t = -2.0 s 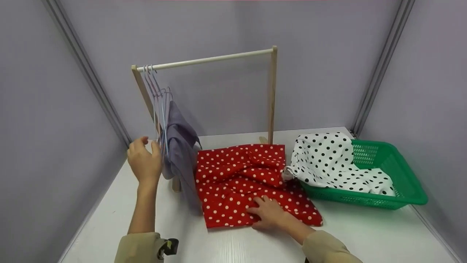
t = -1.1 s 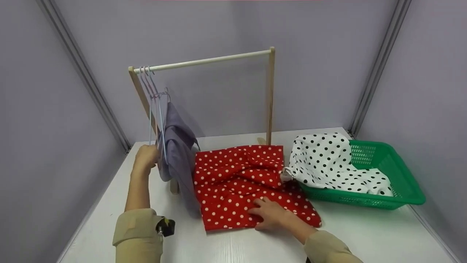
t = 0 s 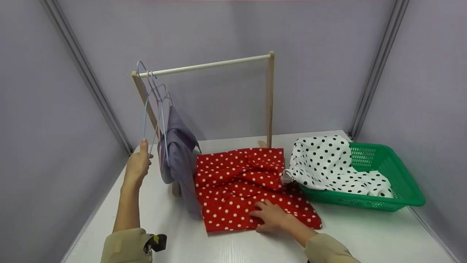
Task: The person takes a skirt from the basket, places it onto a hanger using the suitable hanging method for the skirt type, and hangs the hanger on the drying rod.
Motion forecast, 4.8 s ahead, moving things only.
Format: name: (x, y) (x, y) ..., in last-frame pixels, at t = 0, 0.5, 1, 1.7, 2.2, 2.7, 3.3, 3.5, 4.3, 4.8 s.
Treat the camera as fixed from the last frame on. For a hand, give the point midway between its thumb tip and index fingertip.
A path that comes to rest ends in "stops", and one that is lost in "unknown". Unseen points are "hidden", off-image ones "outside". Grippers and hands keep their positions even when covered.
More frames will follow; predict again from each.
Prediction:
light blue wire hanger: (147, 110) (146, 116) (158, 129) (174, 157) (178, 165) (172, 156) (174, 162) (178, 170) (196, 175) (208, 184)
left hand: (147, 149) (137, 159) (153, 171) (179, 199) (190, 202) (179, 190) (179, 191) (187, 198) (216, 196) (233, 206)

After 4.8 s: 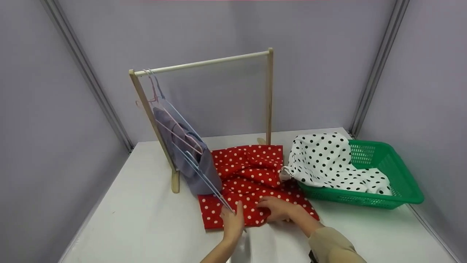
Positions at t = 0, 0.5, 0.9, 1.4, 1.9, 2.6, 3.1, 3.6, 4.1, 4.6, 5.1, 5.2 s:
light blue wire hanger: (207, 180) (223, 187) (232, 185) (249, 188) (242, 166) (207, 171) (196, 180) (193, 177) (197, 177) (196, 178) (195, 174) (197, 174)
red polka-dot skirt: (247, 186) (247, 186) (247, 187) (247, 186) (247, 187) (247, 185) (247, 186) (247, 186) (248, 186) (248, 185) (253, 180) (255, 177)
left hand: (231, 203) (241, 215) (249, 216) (259, 222) (253, 199) (220, 197) (206, 200) (203, 209) (207, 209) (205, 209) (203, 206) (203, 205)
right hand: (260, 215) (264, 213) (265, 213) (266, 213) (267, 213) (265, 212) (265, 213) (265, 213) (258, 216) (226, 219) (235, 192) (239, 186)

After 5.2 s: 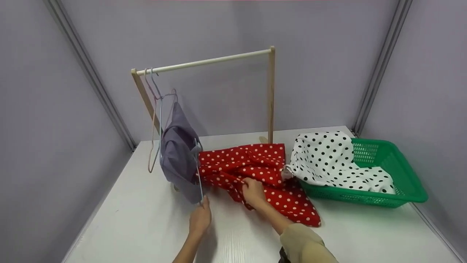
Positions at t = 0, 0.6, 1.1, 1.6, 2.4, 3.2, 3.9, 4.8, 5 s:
light blue wire hanger: (199, 172) (203, 172) (210, 169) (208, 166) (212, 163) (215, 167) (221, 167) (234, 168) (238, 167)
left hand: (205, 204) (210, 202) (220, 200) (217, 196) (221, 194) (223, 197) (226, 197) (222, 195) (211, 194)
right hand: (241, 185) (262, 165) (263, 166) (262, 170) (235, 190) (234, 193) (233, 186) (233, 181) (237, 179)

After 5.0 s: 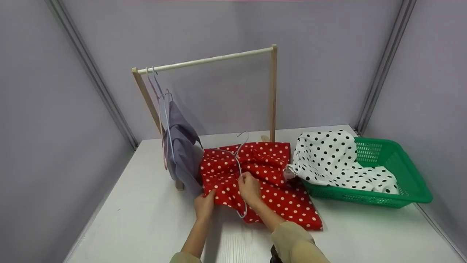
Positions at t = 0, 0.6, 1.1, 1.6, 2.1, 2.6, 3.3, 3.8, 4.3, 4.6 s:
light blue wire hanger: (239, 167) (244, 165) (245, 167) (252, 168) (258, 166) (263, 163) (268, 160) (245, 155) (247, 162) (248, 166)
left hand: (212, 193) (216, 183) (217, 182) (213, 182) (212, 181) (207, 184) (196, 193) (213, 212) (215, 202) (215, 204)
right hand: (238, 178) (243, 176) (244, 178) (251, 180) (257, 177) (262, 177) (268, 173) (252, 167) (252, 163) (247, 168)

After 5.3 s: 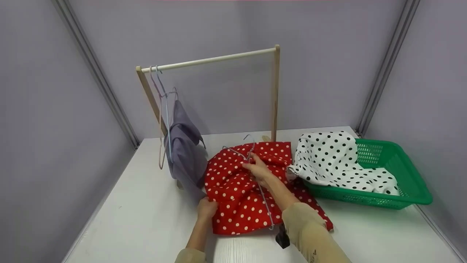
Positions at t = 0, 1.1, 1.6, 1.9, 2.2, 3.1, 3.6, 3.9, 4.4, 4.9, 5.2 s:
light blue wire hanger: (252, 168) (261, 169) (263, 169) (265, 164) (261, 162) (257, 166) (266, 165) stops
left hand: (213, 202) (212, 199) (212, 201) (213, 202) (215, 206) (221, 205) (216, 198) (219, 190) (211, 170) (216, 178) (212, 172)
right hand: (245, 159) (257, 161) (260, 162) (261, 155) (254, 151) (248, 159) (260, 158) (260, 160) (264, 159) (261, 157) (259, 158)

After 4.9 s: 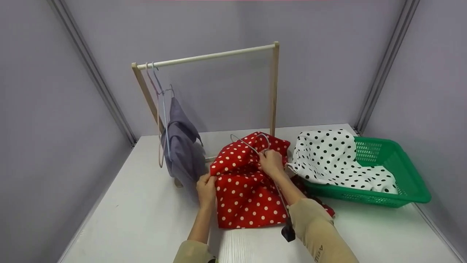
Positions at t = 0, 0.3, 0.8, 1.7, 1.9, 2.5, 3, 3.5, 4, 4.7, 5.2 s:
light blue wire hanger: (264, 162) (264, 162) (263, 164) (265, 167) (268, 167) (265, 168) (262, 171) (258, 175) (245, 174) (239, 159) (232, 137)
red polka-dot skirt: (252, 182) (252, 183) (251, 184) (249, 187) (250, 188) (250, 188) (250, 189) (251, 189) (255, 188) (253, 181) (254, 164)
left hand: (214, 176) (210, 171) (213, 156) (227, 185) (223, 193) (221, 195) (262, 192) (261, 188) (249, 186) (241, 173) (235, 152)
right hand: (259, 155) (257, 156) (258, 157) (262, 158) (264, 157) (262, 158) (258, 161) (254, 160) (286, 155) (303, 176) (305, 178)

